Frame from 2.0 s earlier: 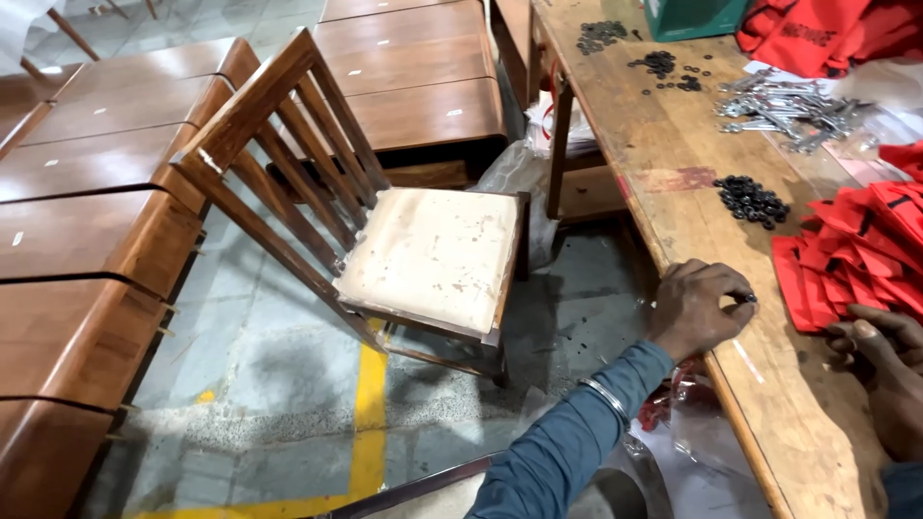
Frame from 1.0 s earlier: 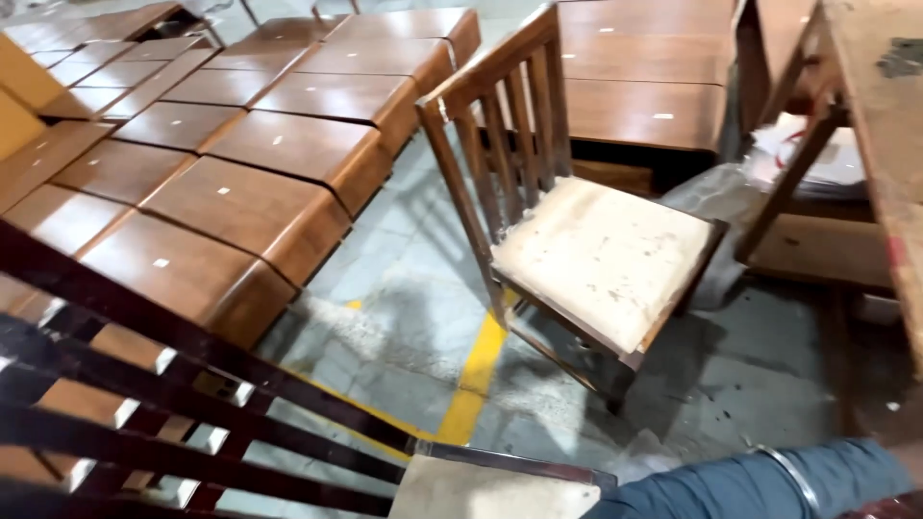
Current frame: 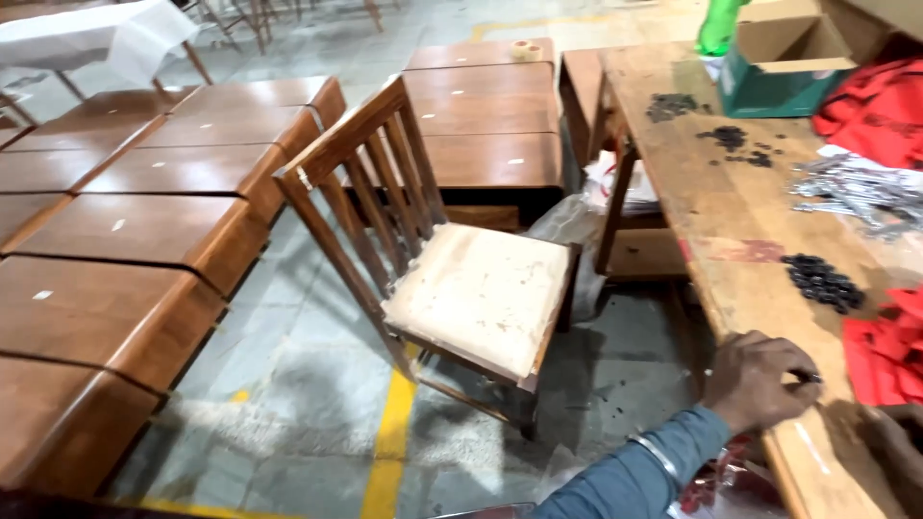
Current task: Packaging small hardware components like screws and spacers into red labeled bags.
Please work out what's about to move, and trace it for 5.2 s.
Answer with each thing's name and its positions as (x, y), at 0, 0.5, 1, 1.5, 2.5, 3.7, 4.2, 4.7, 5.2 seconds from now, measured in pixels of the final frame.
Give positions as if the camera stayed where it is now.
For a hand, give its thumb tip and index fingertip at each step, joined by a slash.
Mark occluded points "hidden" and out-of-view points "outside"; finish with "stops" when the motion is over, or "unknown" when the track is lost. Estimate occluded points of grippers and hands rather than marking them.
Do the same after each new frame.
small black nut: (815, 379) (805, 379) (803, 379) (802, 382) (798, 378) (795, 375) (798, 377) (815, 386) hidden
left hand: (814, 386)/(805, 387) (808, 388)/(798, 386) (806, 387)/(799, 381) (803, 388)/(797, 382) (799, 387)/(792, 379) (797, 385)/(789, 378) (798, 386)/(792, 379) (817, 397)/(805, 388) (856, 413)/(834, 397)

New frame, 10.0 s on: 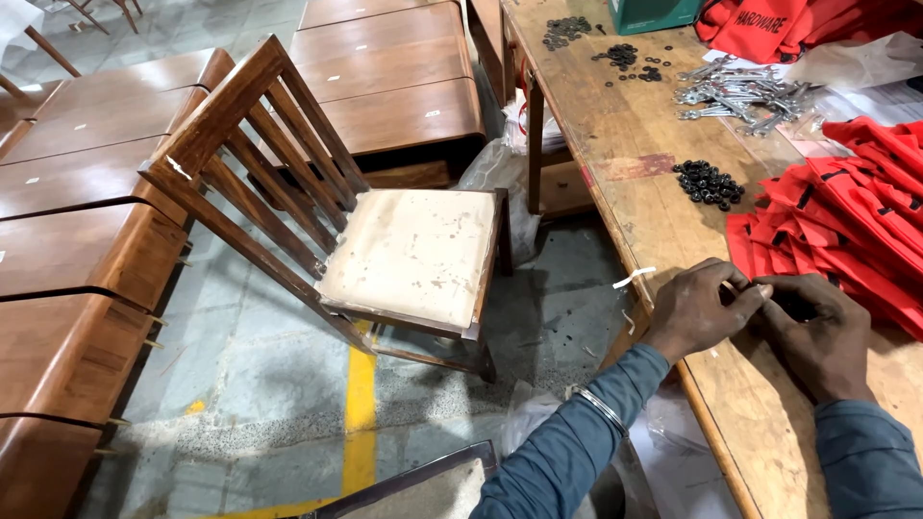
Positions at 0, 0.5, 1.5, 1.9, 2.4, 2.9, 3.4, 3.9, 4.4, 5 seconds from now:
left hand: (767, 292)/(743, 291) (755, 287)/(738, 295) (752, 286)/(739, 290) (755, 287)/(738, 293) (758, 291)/(737, 291) (738, 291)/(733, 285) (728, 294)/(726, 297) (725, 274)/(719, 286) (733, 275)/(718, 292) (589, 284)/(601, 293)
right hand: (760, 298)/(766, 288) (755, 302)/(762, 287) (753, 300)/(759, 283) (753, 298)/(762, 287) (751, 302)/(759, 286) (766, 298)/(768, 284) (765, 299)/(764, 288) (751, 311)/(747, 298) (722, 342)/(727, 324) (716, 331)/(718, 307)

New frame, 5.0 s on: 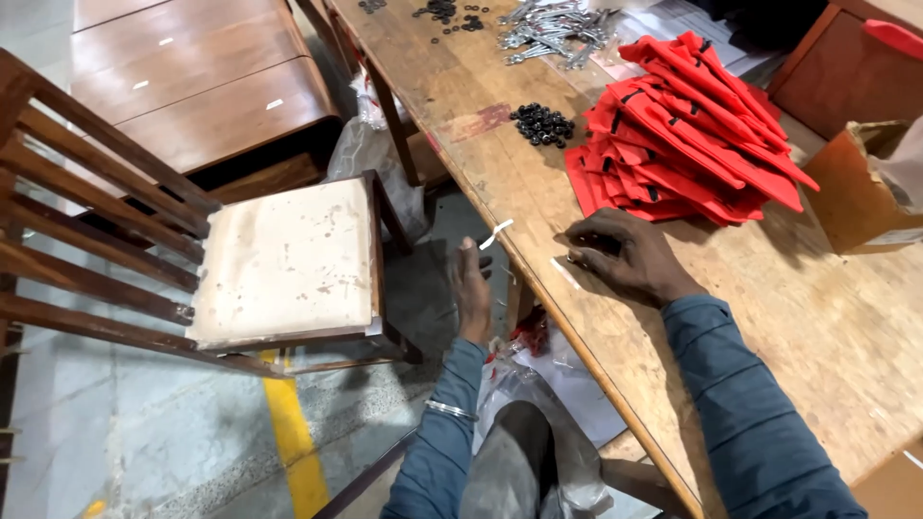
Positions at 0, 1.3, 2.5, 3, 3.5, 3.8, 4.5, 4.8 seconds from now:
thin white strip of tape: (495, 234) (498, 229) hidden (498, 288) (491, 343) hidden hidden hidden
left hand: (465, 243)/(482, 247) (485, 229)/(494, 246) (499, 267)/(508, 285) (494, 294)/(501, 308) (497, 345)/(489, 362) (479, 347)/(467, 361) (503, 310)/(501, 315) (523, 270)/(520, 276)

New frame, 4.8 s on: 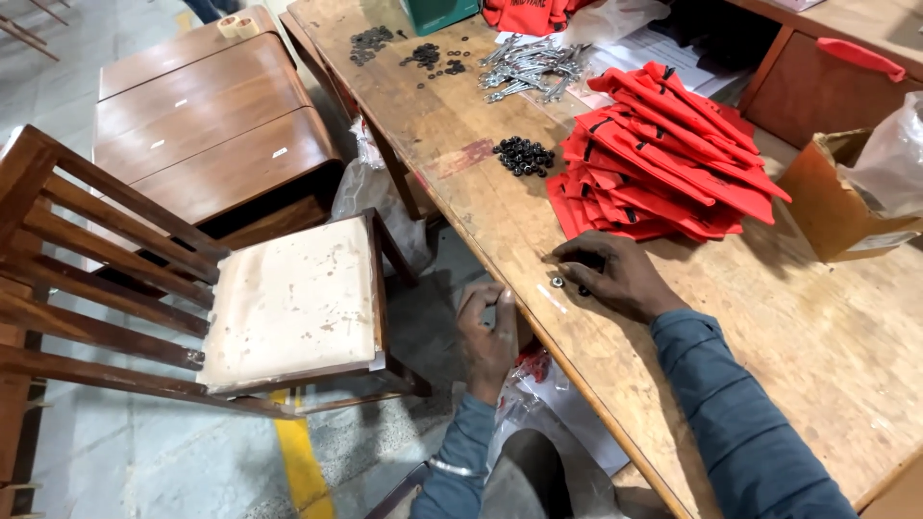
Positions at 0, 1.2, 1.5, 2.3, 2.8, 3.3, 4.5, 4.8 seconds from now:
small black nut: (557, 281) hidden hidden hidden (575, 279) (577, 277) hidden hidden
left hand: (507, 290)/(505, 296) (559, 210)/(547, 226) stops
right hand: (567, 269)/(559, 254) (559, 294)/(559, 277) (565, 292)/(561, 280) (579, 292)/(566, 277) (579, 291)/(575, 271) (574, 291)/(576, 272) (566, 297)/(581, 279) (565, 294)/(580, 281)

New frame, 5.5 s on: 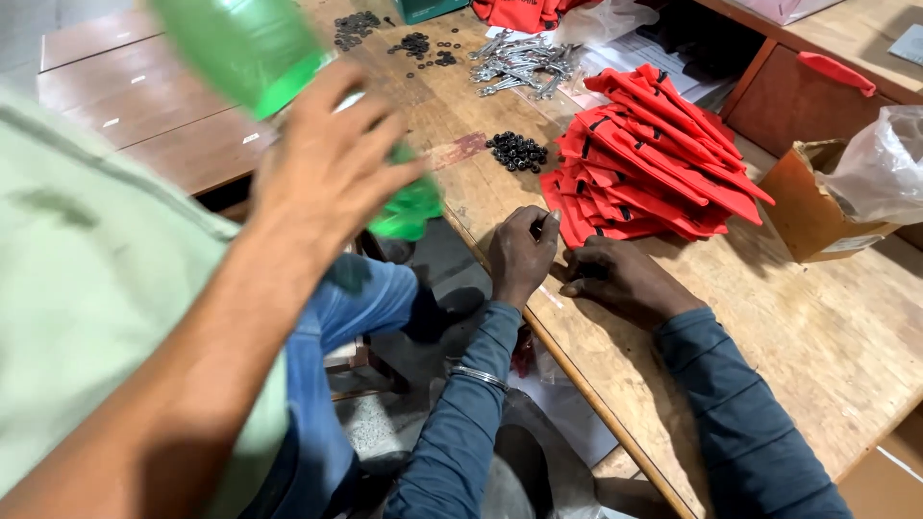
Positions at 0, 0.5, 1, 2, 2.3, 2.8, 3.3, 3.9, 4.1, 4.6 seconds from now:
right hand: (568, 290)/(576, 277) (580, 282)/(578, 273) (576, 283)/(575, 273) (576, 289)/(575, 272) (581, 284)/(572, 270) (586, 283)/(570, 271) (592, 286)/(574, 266) (583, 281)/(578, 266) stops

